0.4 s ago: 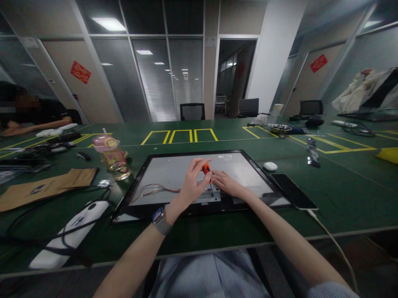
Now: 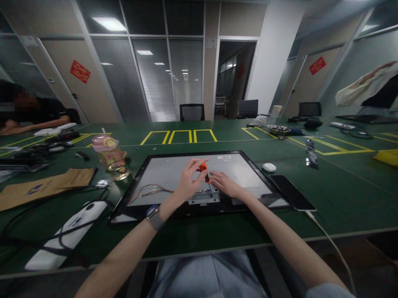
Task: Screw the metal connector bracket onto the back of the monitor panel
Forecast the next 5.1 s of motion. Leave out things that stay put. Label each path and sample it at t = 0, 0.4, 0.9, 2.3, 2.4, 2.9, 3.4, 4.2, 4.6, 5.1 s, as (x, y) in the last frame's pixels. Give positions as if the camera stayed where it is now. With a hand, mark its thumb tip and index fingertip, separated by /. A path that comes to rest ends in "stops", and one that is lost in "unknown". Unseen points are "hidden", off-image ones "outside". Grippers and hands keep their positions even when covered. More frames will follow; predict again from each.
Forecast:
orange and black screwdriver: (206, 178) (203, 179) (202, 178) (200, 181) (200, 178) (215, 211) (239, 228) (187, 171) (188, 173) (189, 174)
left hand: (207, 171)/(209, 161) (201, 175)/(203, 165) (199, 175)/(201, 161) (200, 174)/(201, 168) (197, 172)/(200, 164) (205, 182)/(207, 172) (233, 225)/(242, 225) (184, 164)/(174, 153) (185, 166)/(177, 155) (187, 167)/(179, 156)

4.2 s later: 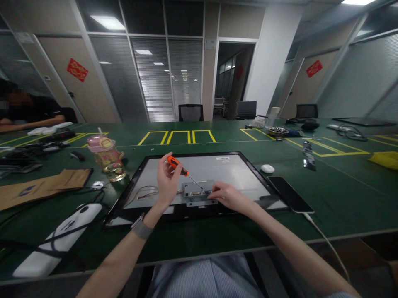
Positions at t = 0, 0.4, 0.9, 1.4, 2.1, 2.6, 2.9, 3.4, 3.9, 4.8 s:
orange and black screwdriver: (185, 172) (186, 174) (188, 175) (188, 175) (192, 178) (199, 179) (199, 179) (203, 179) (208, 179) (205, 180)
left hand: (182, 165)/(172, 155) (184, 167)/(175, 156) (185, 168)/(177, 157) (186, 169)/(179, 158) (191, 171)/(184, 160) (197, 175)/(193, 163) (198, 174)/(192, 164) (203, 176)/(201, 163) (208, 170)/(211, 163) (201, 169)/(207, 164)
right hand: (214, 196)/(208, 200) (214, 197)/(212, 201) (213, 198)/(211, 201) (215, 198)/(213, 201) (219, 186)/(210, 185) (214, 178)/(209, 172) stops

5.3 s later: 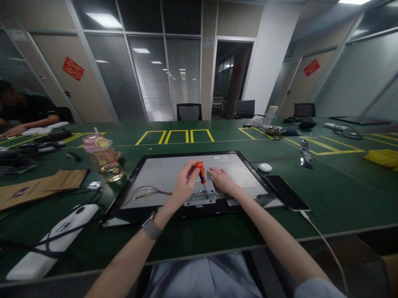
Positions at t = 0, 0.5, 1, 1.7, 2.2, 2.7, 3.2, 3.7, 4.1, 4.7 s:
left hand: (199, 169)/(202, 163) (206, 174)/(205, 166) (203, 172)/(205, 167) (199, 171)/(205, 164) (198, 169)/(204, 165) (200, 170)/(203, 163) (200, 174)/(201, 167) (194, 175)/(196, 166) (198, 179)/(199, 170) (195, 176)/(194, 163)

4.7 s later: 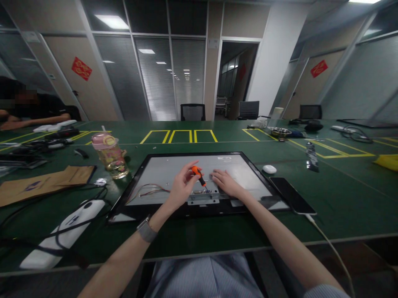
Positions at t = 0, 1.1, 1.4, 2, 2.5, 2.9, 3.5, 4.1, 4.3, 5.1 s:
orange and black screwdriver: (202, 181) (187, 180) stops
left hand: (199, 176)/(199, 163) (187, 172)/(187, 164) (183, 168)/(187, 161) (183, 168)/(188, 160) (185, 170)/(189, 162) (185, 169)/(188, 163) (182, 168)/(187, 159) (185, 170)/(188, 162) (181, 168)/(187, 160) (186, 170)/(188, 162)

